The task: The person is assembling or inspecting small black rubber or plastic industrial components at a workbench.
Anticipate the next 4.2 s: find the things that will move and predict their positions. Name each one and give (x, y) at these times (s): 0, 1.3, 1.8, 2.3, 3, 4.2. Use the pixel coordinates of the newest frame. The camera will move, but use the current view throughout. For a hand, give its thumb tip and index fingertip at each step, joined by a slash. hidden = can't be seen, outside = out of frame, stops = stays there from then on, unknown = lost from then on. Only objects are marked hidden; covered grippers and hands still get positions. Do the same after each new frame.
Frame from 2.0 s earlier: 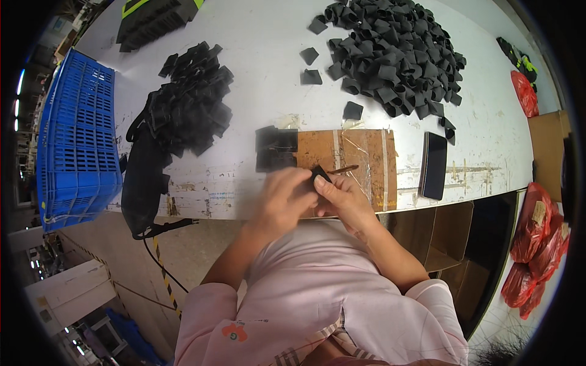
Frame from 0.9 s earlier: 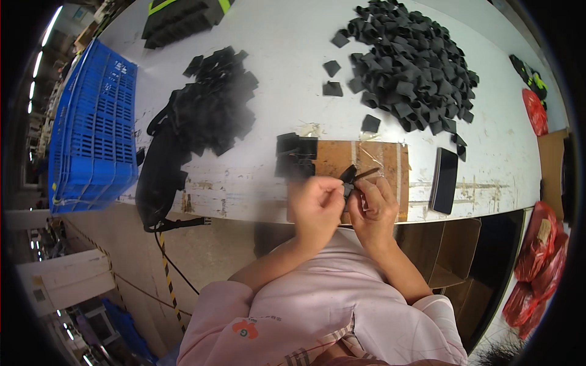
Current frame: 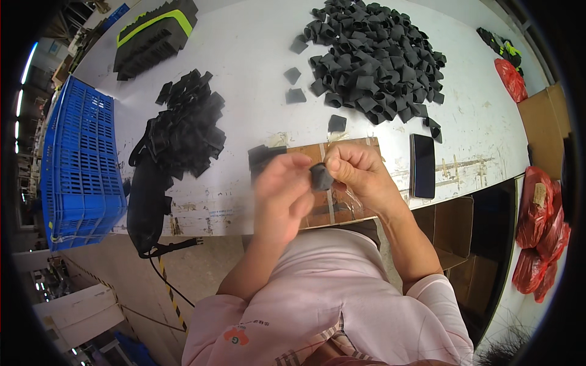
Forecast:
black fabric loop: (258, 155) (258, 155) (258, 155) (258, 155) (257, 157) (327, 202)
left hand: (301, 178)/(304, 159) (317, 174)/(314, 164) (318, 171)/(314, 168) (307, 171)/(324, 176) (248, 156)/(245, 154) (315, 209)/(315, 206)
right hand: (331, 160)/(325, 175) (326, 185)/(338, 166) (323, 179)/(332, 171) (327, 178)/(332, 169) (337, 183)/(336, 190) (329, 198)/(321, 197)

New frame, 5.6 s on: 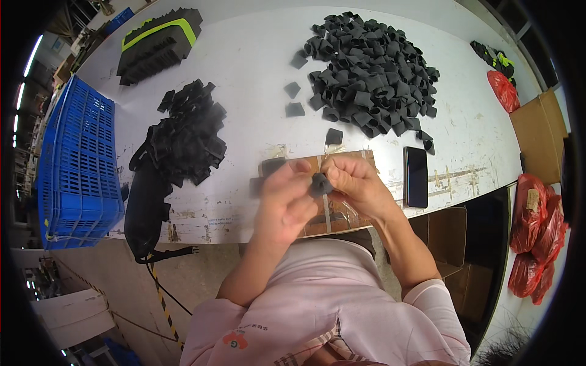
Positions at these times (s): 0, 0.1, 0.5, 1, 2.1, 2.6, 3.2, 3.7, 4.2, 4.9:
black fabric loop: (320, 184) (318, 181) (318, 181) (322, 185) (312, 182) (308, 174) hidden hidden hidden hidden
black fabric loop: (273, 166) (273, 166) (273, 166) (273, 166) (273, 166) (273, 166) (266, 162) (326, 221) (320, 222) (316, 200)
left hand: (301, 179)/(306, 165) (300, 179)/(305, 163) (300, 175)/(303, 163) (303, 173)/(305, 169) (285, 179)/(287, 178) (296, 179)/(297, 188) (261, 163)/(255, 158) (304, 209)/(318, 203) (313, 220)/(315, 216) (311, 204)/(309, 192)
right hand: (330, 168)/(329, 186) (329, 167)/(327, 185) (327, 165)/(326, 183) (314, 205)/(328, 169) (321, 183)/(324, 177) (321, 186)/(328, 177) (327, 207)/(327, 207) (335, 206)/(331, 208) (323, 217)/(324, 219) (328, 196)/(325, 194)

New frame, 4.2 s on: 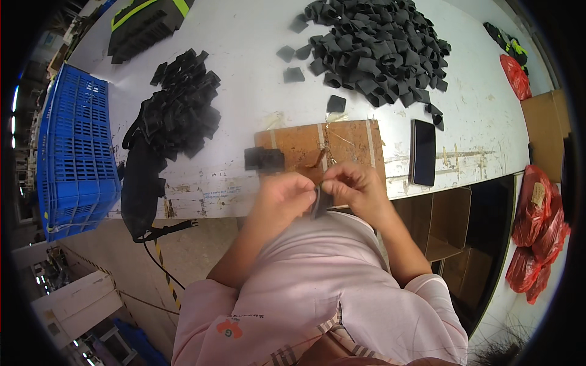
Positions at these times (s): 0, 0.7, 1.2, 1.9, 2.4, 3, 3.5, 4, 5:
black fabric loop: (320, 200) (315, 176) (315, 161) (332, 161) (312, 158) (306, 155) (318, 157) hidden hidden
black fabric loop: (254, 158) (254, 158) (254, 158) hidden hidden hidden hidden (257, 157) (330, 191)
left hand: (312, 197)/(314, 193) (309, 181)/(307, 168) (292, 155)/(298, 142) (313, 157)/(317, 149) (285, 166)/(287, 155) (288, 153)/(286, 148) (312, 154)/(311, 149) (269, 174)/(264, 155) (318, 182)/(317, 181)
right hand: (323, 196)/(323, 196) (328, 173)/(325, 169) (324, 139)/(326, 161) (329, 162)/(338, 139) (323, 164)/(326, 154) (316, 159)/(325, 151) (316, 161)/(327, 158) (336, 167)/(330, 175) (334, 172)/(330, 176)

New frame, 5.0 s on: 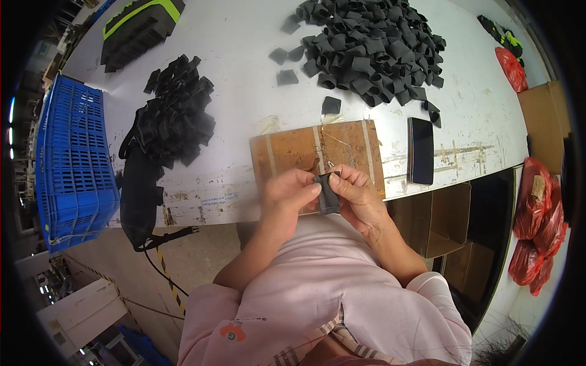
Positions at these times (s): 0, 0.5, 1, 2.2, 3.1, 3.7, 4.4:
black fabric loop: (328, 194) (325, 181) (322, 185) (297, 165) (300, 168) hidden hidden
black fabric loop: hidden hidden hidden (286, 213) (286, 213) (279, 213) (312, 204)
left hand: (315, 185)/(314, 184) (320, 185)/(320, 182) (313, 189)/(314, 178) (269, 158)/(273, 152) (281, 174)/(277, 165) (266, 211)/(258, 208) (292, 193)/(299, 189)
right hand: (331, 175)/(327, 179) (323, 193)/(331, 181) (331, 180)/(332, 177) (309, 182)/(321, 156) (322, 166)/(329, 158) (312, 204)/(317, 208) (319, 191)/(316, 189)

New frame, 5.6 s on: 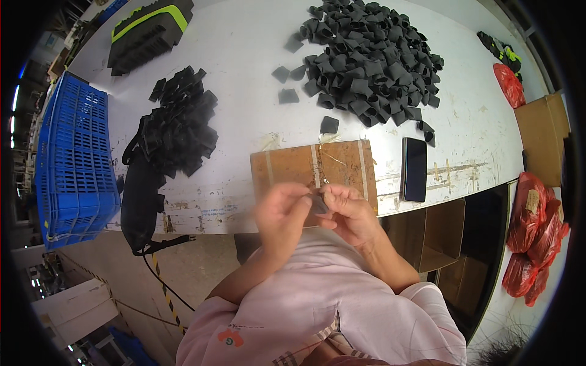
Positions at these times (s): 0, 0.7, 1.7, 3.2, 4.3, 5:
black fabric loop: (318, 202) (310, 188) (321, 186) hidden hidden hidden
black fabric loop: hidden hidden hidden (381, 65) (305, 170) (308, 168)
left hand: (299, 199)/(297, 188) (291, 187)/(297, 169) (305, 186)/(309, 177) (272, 192)/(273, 197) (279, 170)/(284, 158) (280, 173)/(288, 162)
right hand: (326, 198)/(323, 206) (318, 165)/(318, 185) (310, 195)/(320, 180) (381, 70)/(379, 57) (356, 183)/(351, 174) (323, 186)/(326, 162)

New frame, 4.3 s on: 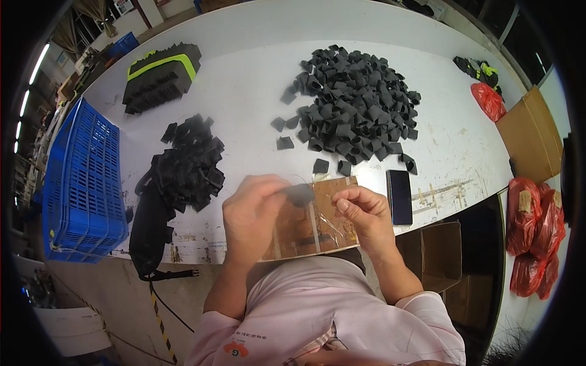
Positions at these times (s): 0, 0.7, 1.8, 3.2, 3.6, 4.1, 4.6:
black fabric loop: (299, 194) (302, 193) (299, 203) (287, 205) (285, 195) hidden hidden
black fabric loop: (320, 167) (320, 167) (320, 167) (320, 167) (320, 167) (320, 167) (282, 148)
left hand: (279, 194)/(282, 185) (280, 199)/(286, 189) (285, 200)/(291, 194) (280, 212)/(299, 212) (269, 202)/(270, 197) (278, 212)/(276, 207) (283, 215)/(281, 210)
right hand: (341, 204)/(337, 198) (314, 207)/(315, 188) (305, 211)/(310, 206) (298, 213)/(312, 214) (308, 191)/(320, 189) (335, 137)/(333, 132) (299, 156)/(287, 149)

